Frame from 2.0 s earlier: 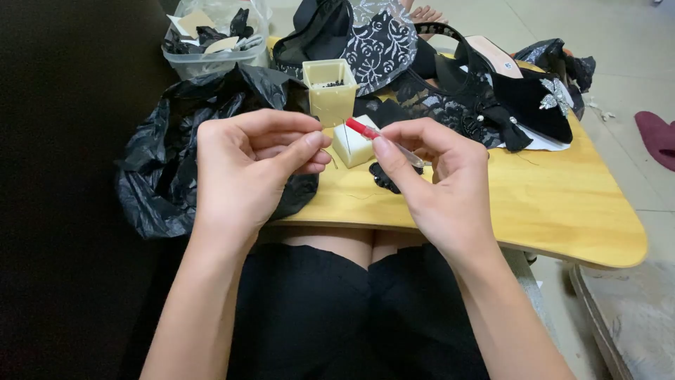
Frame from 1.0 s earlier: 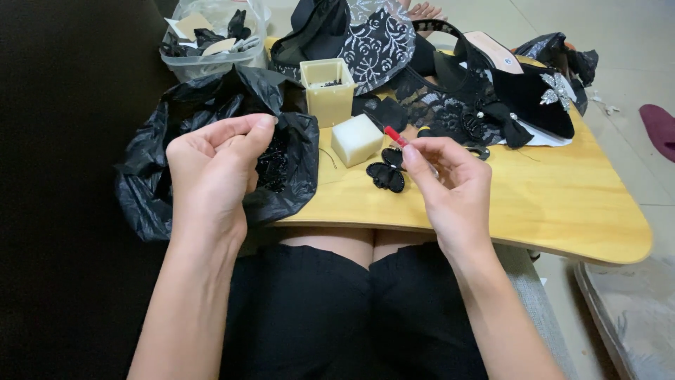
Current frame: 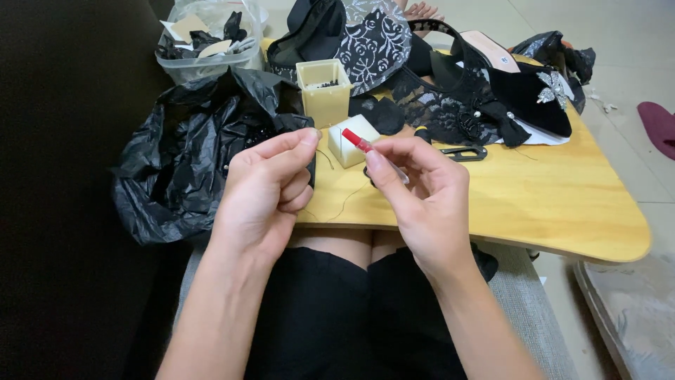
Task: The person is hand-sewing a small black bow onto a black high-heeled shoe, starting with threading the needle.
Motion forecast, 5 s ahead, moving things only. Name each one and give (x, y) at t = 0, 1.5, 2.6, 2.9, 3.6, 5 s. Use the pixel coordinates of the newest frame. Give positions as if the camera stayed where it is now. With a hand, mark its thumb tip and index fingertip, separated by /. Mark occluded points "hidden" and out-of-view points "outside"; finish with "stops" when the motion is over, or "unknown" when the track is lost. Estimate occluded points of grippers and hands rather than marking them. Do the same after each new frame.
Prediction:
red needle threader with clear handle: (368, 149) (360, 158) (388, 132) (411, 125) (412, 147) (365, 152)
sewing needle: (319, 131) (333, 136) (364, 125) (373, 119) (363, 158) (343, 137)
left hand: (309, 141)/(319, 139) (323, 141)/(332, 135) (339, 151)/(350, 119) (345, 160)/(351, 139) (354, 164)/(363, 167) (332, 131)/(343, 141)
right hand: (369, 161)/(363, 153) (361, 169)/(356, 161) (356, 143)/(352, 153) (371, 135)/(366, 136) (374, 156)/(371, 152) (372, 156)/(352, 148)

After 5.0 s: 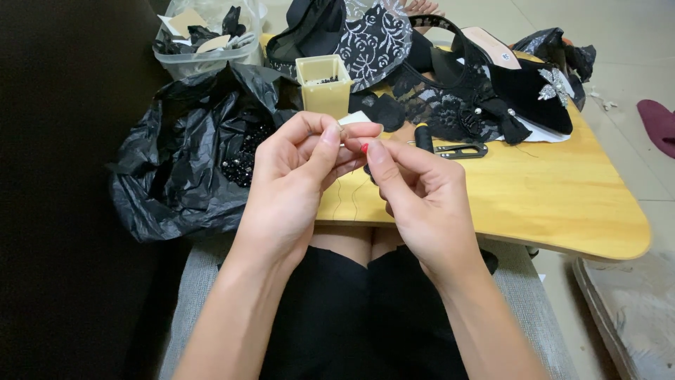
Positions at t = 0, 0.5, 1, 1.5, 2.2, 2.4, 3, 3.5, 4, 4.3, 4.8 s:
red needle threader with clear handle: (366, 149) (361, 153) (358, 155) (350, 172) (342, 185) (340, 188) (332, 171) (370, 171) (383, 167) (388, 167) (378, 170)
sewing needle: (344, 134) (349, 132) (351, 133) (352, 134) (358, 144) (334, 133) (313, 129) (315, 136) (353, 138) (350, 131) (345, 131)
strand of black thread: (353, 195) (353, 195) (354, 194) (355, 200) (392, 127) (380, 121) (360, 129) (343, 136) (349, 129) (353, 124) (351, 124)
left hand: (333, 128)/(344, 138) (342, 133)/(354, 130) (345, 135)/(351, 127) (350, 142)/(355, 140) (354, 149)/(357, 152) (330, 137)/(342, 137) (311, 135)/(322, 132) (302, 140)/(321, 138) (349, 151)/(357, 150) (343, 147)/(351, 139) (342, 145)/(348, 141)
right hand: (373, 153)/(354, 145) (368, 158)/(351, 153) (368, 157)/(353, 161) (363, 149)/(366, 133) (431, 95)/(428, 94) (419, 114)/(426, 99) (336, 188)/(346, 172) (382, 160)/(376, 132) (391, 156)/(371, 133) (395, 155)/(376, 135) (397, 150)/(369, 148)

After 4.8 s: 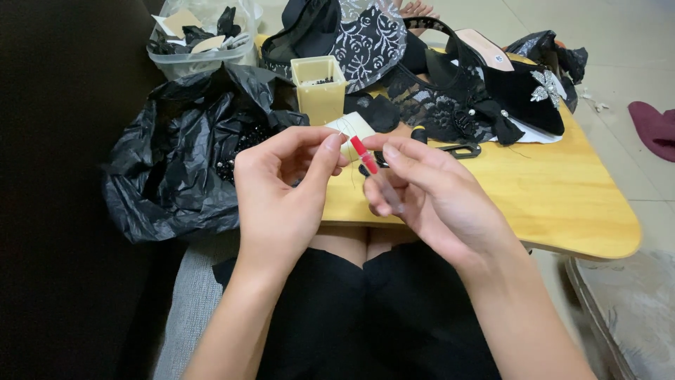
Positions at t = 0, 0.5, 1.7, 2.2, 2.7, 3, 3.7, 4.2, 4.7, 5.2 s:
red needle threader with clear handle: (373, 170) (356, 150) (366, 160) (359, 151) (359, 154) (361, 156) (373, 163) (364, 159) (427, 155) (414, 118)
sewing needle: (341, 131) (332, 125) (335, 135) (332, 132) (323, 129) (317, 125) (289, 123) (280, 122) (261, 118) (252, 100)
strand of black thread: (347, 125) (345, 122) (335, 124) (334, 125) (335, 132) (332, 131) (338, 136) (329, 142) (332, 138) (325, 138)
left hand: (338, 145)/(344, 141) (329, 140)/(338, 138) (329, 148)/(334, 140) (328, 146)/(336, 137) (319, 143)/(326, 138) (313, 141)/(320, 136) (284, 138)/(288, 136) (275, 136)/(281, 134) (261, 130)/(271, 128) (248, 110)/(271, 105)
right hand: (392, 151)/(364, 148) (363, 165)/(357, 150) (373, 147)/(361, 143) (367, 156)/(362, 144) (370, 162)/(365, 148) (371, 166)/(364, 147) (384, 163)/(371, 151) (369, 173)/(360, 161) (414, 162)/(409, 149) (420, 126)/(411, 122)

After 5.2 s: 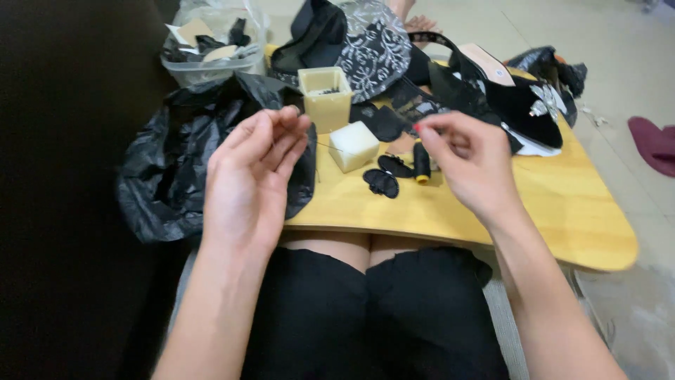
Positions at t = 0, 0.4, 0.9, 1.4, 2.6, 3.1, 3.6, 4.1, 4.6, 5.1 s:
red needle threader with clear handle: (419, 129) (261, 38) (214, 49) stops
sewing needle: (265, 110) (260, 127) (263, 123) (253, 117) (261, 119) (271, 109) (237, 100) (233, 95) (239, 88) (264, 54)
black thread spool with yellow ends: (422, 161) (422, 161) (422, 161) (422, 161) (422, 161) (422, 161) (422, 161) (422, 161) (324, 191) (400, 160)
strand of black thread: (332, 147) (332, 148) (331, 149) (331, 151) (341, 150) (384, 144) (404, 155) (395, 148) (368, 138) (338, 126)
left hand: (260, 119)/(282, 114) (257, 140)/(276, 135) (261, 138)/(279, 130) (254, 127)/(278, 124) (256, 128)/(274, 124) (264, 117)/(281, 112) (231, 111)/(246, 105) (236, 103)/(243, 93) (239, 97)/(247, 88) (259, 59)/(263, 52)
right hand: (425, 136)/(416, 132) (266, 43)/(253, 30) (336, 114)/(330, 111) (352, 183)/(352, 176) (379, 164)/(375, 157) (494, 157)/(490, 164) (533, 167)/(530, 167) (524, 168)/(525, 174) (306, 210)/(328, 182) (414, 169)/(413, 150)

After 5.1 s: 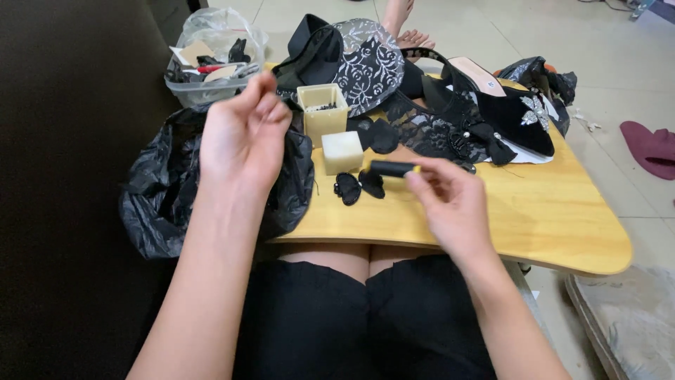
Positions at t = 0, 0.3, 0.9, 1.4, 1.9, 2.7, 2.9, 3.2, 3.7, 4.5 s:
sewing needle: (259, 71) (255, 65) (204, 74) (154, 83) (101, 98) (83, 108) (101, 106) (100, 96) (122, 108) (116, 185)
black thread spool with yellow ends: (391, 169) (448, 154) (375, 123) stops
strand of black thread: (332, 137) (340, 125) (317, 139) (318, 130) (322, 144) (335, 172) (332, 177) (325, 184) (303, 183) (338, 184)
left hand: (255, 75)/(259, 69) (250, 68)/(260, 61) (266, 66)/(276, 52) (152, 92)/(158, 80) (103, 109)/(106, 98) (79, 118)/(92, 107) (96, 114)/(107, 103) (97, 112)/(105, 95) (120, 118)/(126, 108) (131, 182)/(148, 181)
right hand: (407, 177)/(405, 159) (476, 167)/(471, 151) (323, 161)/(315, 167) (423, 135)/(420, 132) (491, 128)/(488, 130) (415, 179)/(419, 187) (395, 121)/(407, 150) (356, 118)/(351, 114) (300, 163)/(293, 172) (385, 177)/(383, 170)

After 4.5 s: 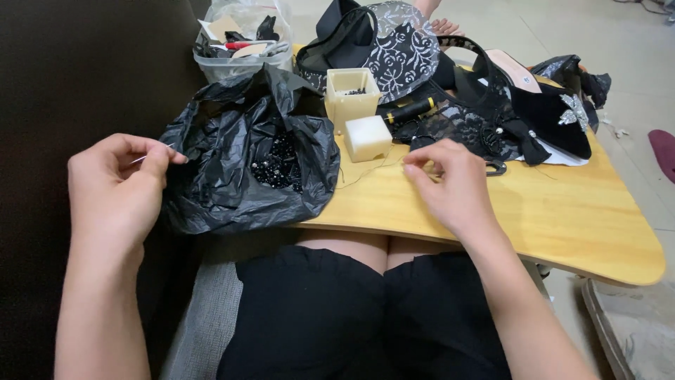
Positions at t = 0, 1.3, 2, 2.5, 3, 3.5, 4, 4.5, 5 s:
sewing needle: (141, 158) (142, 123) hidden hidden (553, 149) (646, 140) (624, 160) (609, 159) (613, 158)
strand of black thread: (364, 174) (370, 128) (373, 178) (363, 193) (466, 182) (451, 186) (460, 178) (467, 192) (467, 192)
left hand: (156, 156)/(173, 157) (133, 121)/(146, 124) (259, 156)/(265, 146) (357, 166)/(344, 111) (408, 190)/(399, 199) (334, 189)/(332, 186) (327, 170)/(326, 152) (352, 183)/(341, 175) (355, 194)/(353, 184)
right hand: (411, 170)/(409, 163) (508, 133)/(518, 110) (410, 155)/(399, 143) (380, 175)/(383, 164) (597, 142)/(589, 137) (637, 150)/(631, 138) (629, 168)/(627, 156) (617, 164)/(612, 158) (624, 162)/(618, 158)

